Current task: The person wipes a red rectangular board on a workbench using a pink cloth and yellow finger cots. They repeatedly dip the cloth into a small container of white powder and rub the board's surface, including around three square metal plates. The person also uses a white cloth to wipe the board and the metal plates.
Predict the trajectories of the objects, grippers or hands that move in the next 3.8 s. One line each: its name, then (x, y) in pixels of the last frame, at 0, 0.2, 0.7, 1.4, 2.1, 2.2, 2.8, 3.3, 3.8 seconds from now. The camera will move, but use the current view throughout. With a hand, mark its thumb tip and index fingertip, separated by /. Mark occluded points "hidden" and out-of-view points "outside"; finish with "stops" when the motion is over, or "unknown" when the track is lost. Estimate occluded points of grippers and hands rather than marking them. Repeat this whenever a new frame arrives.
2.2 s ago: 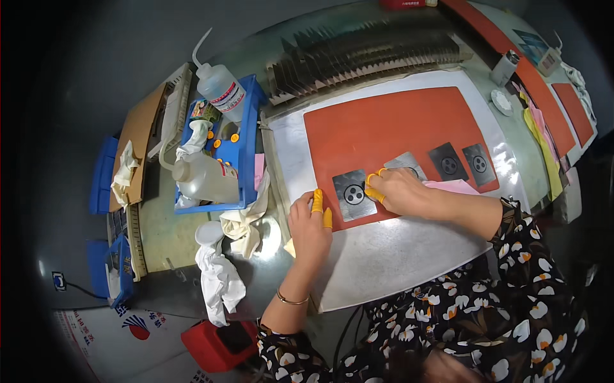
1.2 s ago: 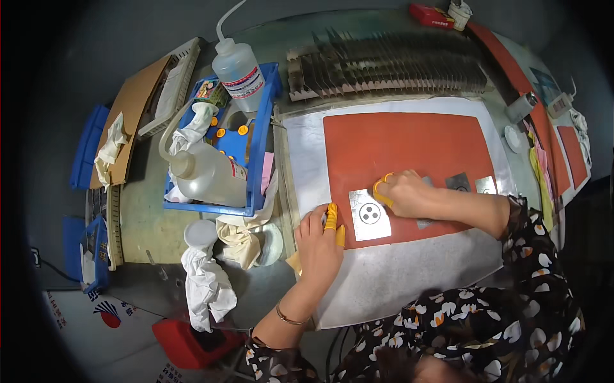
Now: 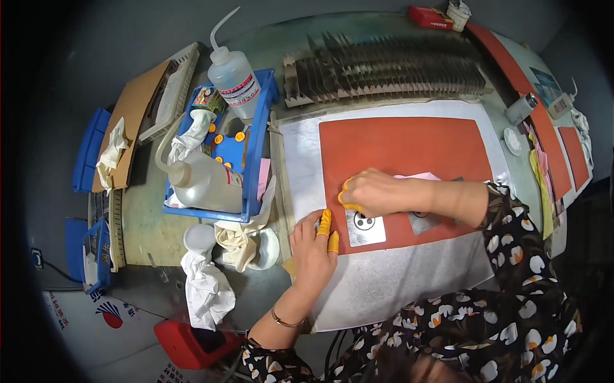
pink cloth: (418, 176) (419, 171) (427, 164) (450, 232) (525, 236) (523, 241) (531, 224) (550, 167) (556, 130)
left hand: (333, 238)/(327, 218) (332, 237)/(325, 218) (333, 237)/(325, 217) (443, 214)/(449, 225) (490, 228)/(484, 232) (482, 225)/(481, 233) (469, 231)/(463, 230) (416, 266)/(413, 250) (428, 265)/(425, 253)
right hand: (361, 204)/(361, 201) (364, 203)/(364, 200) (353, 197)/(353, 193) (455, 222)/(455, 209) (486, 231)/(485, 222) (481, 236)/(485, 219) (530, 188)/(527, 190) (525, 97)/(525, 93) (534, 136)/(535, 132)

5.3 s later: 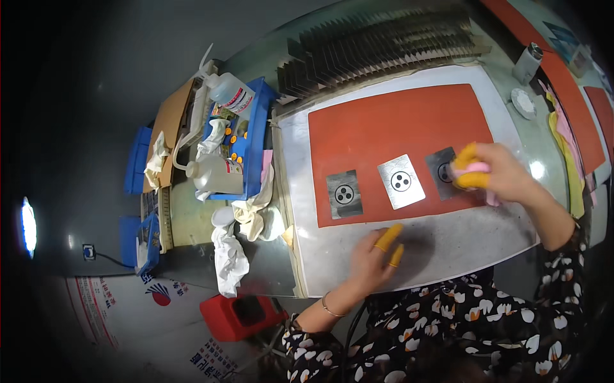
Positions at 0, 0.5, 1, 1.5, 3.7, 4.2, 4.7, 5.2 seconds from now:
pink cloth: (477, 170) (437, 168) (427, 168) (432, 175) hidden (500, 199) (500, 206) (499, 214)
left hand: (395, 246)/(394, 225) (338, 220)/(330, 199) (340, 219)/(330, 198) (340, 219)/(333, 197) (400, 211)/(385, 155) (351, 229)/(336, 202) (330, 231)/(318, 209) (330, 230)/(317, 209)
right hand: (464, 170)/(467, 167) (355, 175)/(357, 171) (351, 174)/(353, 169) (358, 183)/(354, 176) (455, 215)/(460, 214) (411, 197)/(411, 194) (417, 202)/(416, 201) (419, 187)/(416, 185)

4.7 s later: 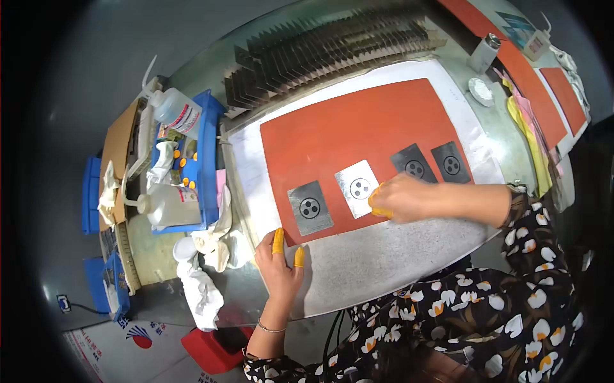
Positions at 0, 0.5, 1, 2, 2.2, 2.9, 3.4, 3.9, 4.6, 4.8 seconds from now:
pink cloth: (466, 196) (468, 204) (418, 151) (461, 178) (480, 161) (515, 171) (518, 173) (522, 146) (523, 105) (530, 130)
left hand: (298, 252)/(281, 232) (298, 250)/(281, 232) (298, 249)/(282, 229) (288, 243)/(275, 227) (292, 244)/(272, 229) (433, 196)/(424, 142) (399, 201)/(397, 144) (352, 228)/(334, 200) (190, 254)/(180, 252) (187, 271)/(181, 266)
right hand: (383, 207)/(382, 206) (381, 191)/(378, 189) (339, 180)/(343, 177) (398, 211)/(401, 205) (464, 198)/(461, 193) (511, 136)/(512, 134) (514, 138)/(514, 136) (510, 134)/(511, 130) (525, 129)/(528, 121) (475, 183)/(477, 163)

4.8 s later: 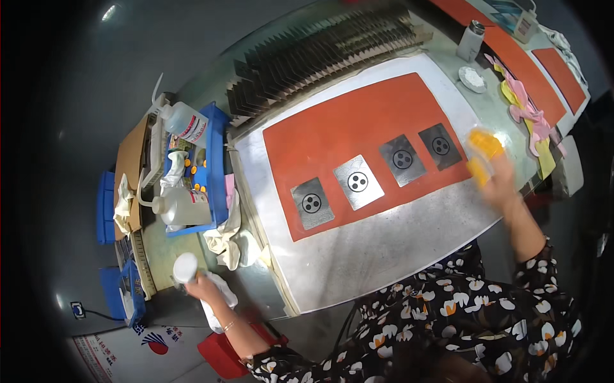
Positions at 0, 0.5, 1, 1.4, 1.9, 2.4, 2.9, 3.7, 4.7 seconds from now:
white cloth-wrapped round pad: (205, 287) (308, 289) (402, 276) (419, 280) (450, 280) (468, 265) (423, 223) (224, 177) (196, 171)
left hand: (201, 271)/(194, 267) (340, 294)/(330, 274) (357, 359)/(359, 357) (327, 370)/(303, 345) unknown
right hand: (472, 165)/(471, 144) (333, 316)/(307, 283) (407, 265)/(374, 244) (421, 282)/(399, 264) (446, 291)/(423, 275) (435, 290)/(421, 288) (364, 270)/(359, 253) (179, 138)/(166, 143) (161, 147)/(156, 153)

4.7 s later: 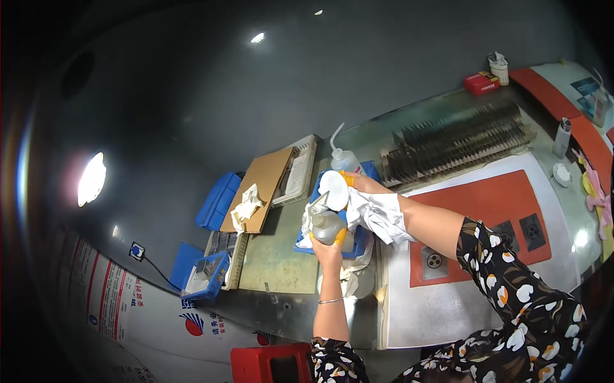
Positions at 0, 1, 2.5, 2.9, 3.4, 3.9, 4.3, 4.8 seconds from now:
white cloth-wrapped round pad: (366, 207) hidden (557, 255) (530, 245) (505, 243) (481, 246) (556, 295) (563, 252)
metal plate with three-dot circle: (435, 261) (435, 261) (435, 261) (435, 261) (435, 261) (435, 261) (435, 261) (434, 233)
metal plate with three-dot circle: (472, 248) (472, 248) (472, 248) (472, 248) (472, 248) (472, 248) (472, 248) (470, 222)
metal plate with three-dot circle: (505, 237) (505, 237) (505, 237) (505, 237) (505, 237) (505, 237) (505, 237) (499, 211)
metal plate with three-dot circle: (532, 232) (532, 232) (532, 232) (532, 232) (532, 232) (532, 232) (532, 232) (524, 204)
red rectangular board: (477, 223) (477, 223) (477, 223) (477, 223) (477, 223) (477, 223) (477, 223) (478, 206)
translucent squeeze bottle with curved spout: (327, 228) hidden (342, 227) stops
left hand: (343, 231)/(321, 223) (595, 221)/(604, 202) (489, 303)/(493, 279) (469, 304)/(472, 280) (427, 313)/(426, 293) (412, 312)/(414, 298) (416, 294)/(403, 269) (418, 264)/(403, 243)

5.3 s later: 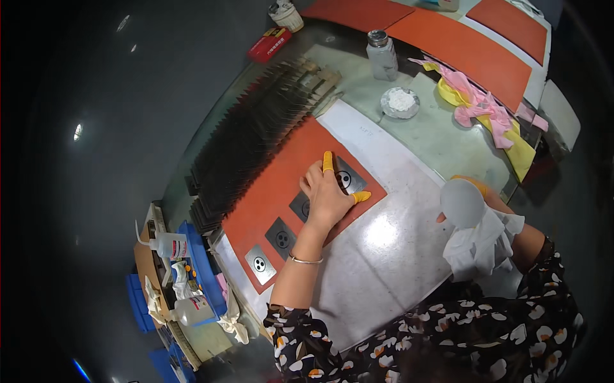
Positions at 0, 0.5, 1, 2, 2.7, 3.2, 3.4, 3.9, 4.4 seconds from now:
white cloth-wrapped round pad: (477, 233) (481, 233) (482, 232) (486, 227) (488, 221) (487, 224) (479, 231) (431, 226) (439, 241)
metal plate with three-dot circle: (259, 264) (259, 264) (259, 264) (259, 264) (259, 264) (267, 273) (287, 306) (295, 306) (295, 306)
metal plate with three-dot circle: (282, 238) (282, 238) (282, 238) (289, 234) (324, 280) stops
metal plate with three-dot circle: (302, 208) (302, 208) (316, 212) (370, 253) stops
metal plate with three-dot circle: (345, 178) (410, 225) (406, 229) stops
left hand: (365, 196)/(327, 157) (420, 246)/(395, 201) (329, 219)/(298, 184) (306, 244)/(274, 215) (329, 299)/(287, 264) (283, 277)/(254, 255) (303, 315)/(265, 295) (429, 284)/(414, 262) (432, 288)/(417, 265)
right hand: (457, 209)/(449, 197) (468, 199)/(463, 196) (475, 189)/(463, 184) (469, 199)/(469, 188) (486, 177)/(471, 177) (482, 177)/(469, 178) (467, 173)/(455, 176) (386, 214)/(396, 198) (400, 227)/(413, 213)

